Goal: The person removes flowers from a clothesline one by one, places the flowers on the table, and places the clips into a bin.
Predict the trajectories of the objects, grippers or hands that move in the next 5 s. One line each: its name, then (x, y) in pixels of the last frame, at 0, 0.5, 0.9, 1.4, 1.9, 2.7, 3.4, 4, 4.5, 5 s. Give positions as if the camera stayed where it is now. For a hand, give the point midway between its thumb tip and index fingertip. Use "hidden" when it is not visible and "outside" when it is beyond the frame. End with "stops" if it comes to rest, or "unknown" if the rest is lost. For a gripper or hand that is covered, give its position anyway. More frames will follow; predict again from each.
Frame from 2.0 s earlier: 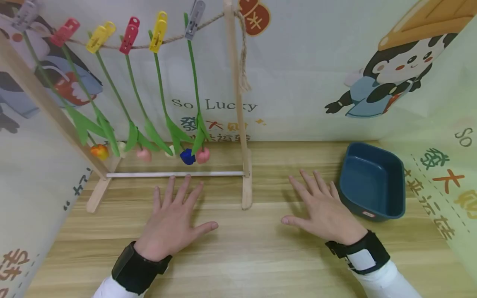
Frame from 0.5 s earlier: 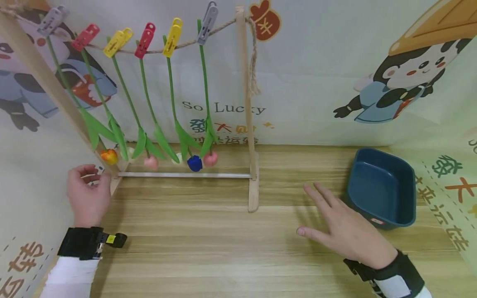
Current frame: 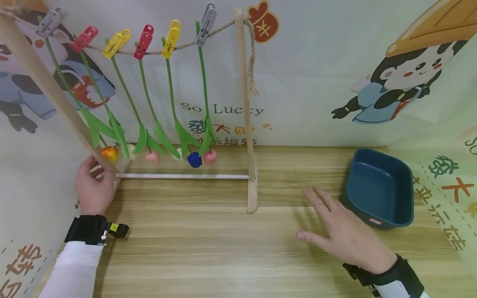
wooden clothesline rack: (183, 176) (183, 176) (186, 177) (197, 179) (214, 182) (239, 186) (252, 190) (253, 191) (254, 195) (254, 195)
gray clothespin: (51, 22) (51, 23) (56, 24) (77, 27) (113, 29) (161, 35) (189, 39) (197, 41) stops
red clothespin: (84, 39) (84, 39) (89, 41) (112, 42) (145, 45) (194, 51) (221, 55) (229, 57) (220, 56) (220, 56)
yellow clothespin: (116, 44) (117, 45) (121, 45) (143, 48) (176, 50) (222, 56) (250, 60) (258, 61) stops
red clothespin: (144, 41) (144, 42) (149, 44) (172, 46) (205, 49) (255, 54) (285, 57) (292, 59) (301, 51) (301, 51)
orange tulip: (87, 116) (85, 118) (90, 118) (102, 121) (129, 119) (162, 125) (181, 130) (186, 130) (181, 127) (181, 127)
white tulip: (112, 118) (110, 119) (115, 119) (129, 124) (153, 121) (186, 129) (204, 132) (208, 132) stops
pink tulip: (139, 118) (137, 122) (142, 120) (157, 125) (181, 124) (215, 130) (234, 134) (240, 135) stops
white tulip: (155, 118) (154, 122) (158, 120) (173, 125) (197, 124) (233, 130) (252, 134) (257, 135) stops
left hand: (107, 159) (108, 158) (110, 159) (120, 159) (138, 162) (162, 168) (176, 172) (178, 172) (160, 153) (180, 113)

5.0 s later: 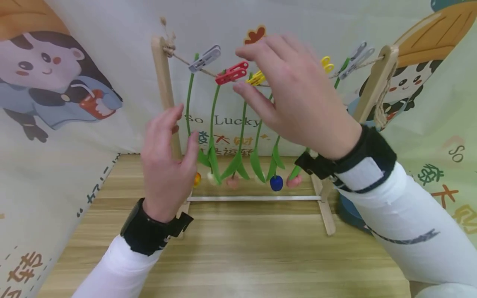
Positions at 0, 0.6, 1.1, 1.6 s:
gray clothespin: (205, 59) (204, 59) (208, 59) (239, 44)
orange tulip: (189, 128) (188, 122) (185, 127) (175, 149)
left hand: (187, 122) (189, 111) (185, 118) (176, 135)
right hand: (231, 76) (208, 60) (213, 57) (246, 46)

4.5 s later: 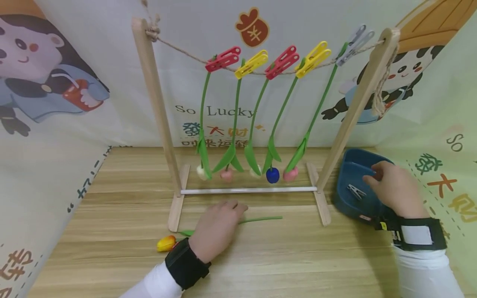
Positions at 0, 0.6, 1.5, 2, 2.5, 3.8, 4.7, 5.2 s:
red clothespin: (223, 60) (223, 60) (223, 60) (223, 63) (231, 55) (359, 116) (370, 173) (364, 186)
white tulip: (202, 131) (202, 131) (202, 131) (201, 126) (198, 127) (201, 196) (221, 232) (221, 235)
left hand: (236, 209) (209, 162) (196, 119) (197, 122) (195, 129) (213, 182) (234, 225) (233, 229)
right hand: (353, 172) (346, 122) (226, 60) (225, 63) (234, 54) (355, 121) (359, 173) (354, 188)

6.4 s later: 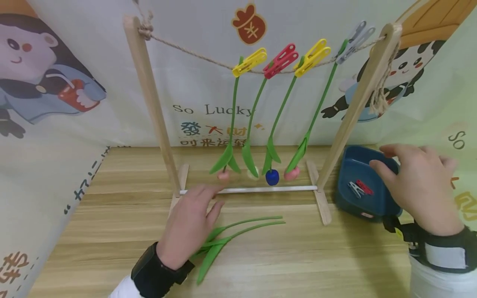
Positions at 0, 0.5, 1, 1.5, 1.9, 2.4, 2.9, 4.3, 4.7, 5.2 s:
yellow clothespin: (249, 62) (249, 62) (249, 62) (247, 66) (248, 65) (254, 59) (271, 57) (380, 156) (359, 187) (352, 198)
pink tulip: (232, 135) (232, 135) (232, 135) (231, 128) (228, 127) (227, 129) (223, 139) (235, 214) (234, 225) (233, 226)
left hand: (220, 192) (211, 155) (219, 125) (228, 120) (226, 121) (226, 124) (221, 135) (251, 213) (252, 229) (251, 232)
right hand: (361, 155) (334, 121) (269, 57) (251, 65) (252, 63) (258, 57) (275, 56) (370, 157) (348, 184) (346, 198)

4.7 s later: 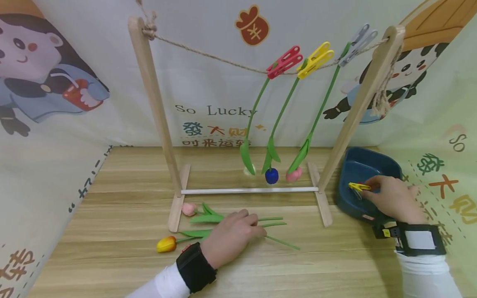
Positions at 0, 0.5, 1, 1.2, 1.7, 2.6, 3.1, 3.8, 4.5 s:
yellow clothespin: (360, 188) (353, 199) stops
left hand: (253, 229) (252, 232) (252, 224) (250, 215) (242, 183) (238, 122) (242, 119) (245, 123) (241, 127)
right hand: (349, 186) (346, 199) (349, 189) (352, 178) (355, 151) (294, 60) (284, 62) (285, 62) (292, 52)

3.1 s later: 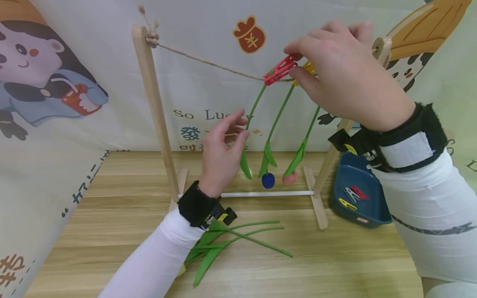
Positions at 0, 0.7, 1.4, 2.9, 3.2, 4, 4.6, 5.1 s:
red clothespin: (281, 70) (281, 71) (285, 65) (364, 165) (356, 187) (346, 192) stops
white tulip: (246, 134) (247, 132) (243, 133) (223, 207) (221, 221) (223, 224) (235, 223) (235, 223)
left hand: (240, 123) (243, 128) (239, 131) (231, 201) (230, 211) (232, 215) (236, 205) (238, 174)
right hand: (280, 69) (281, 69) (288, 60) (356, 169) (346, 185) (335, 194) (340, 180) (349, 150)

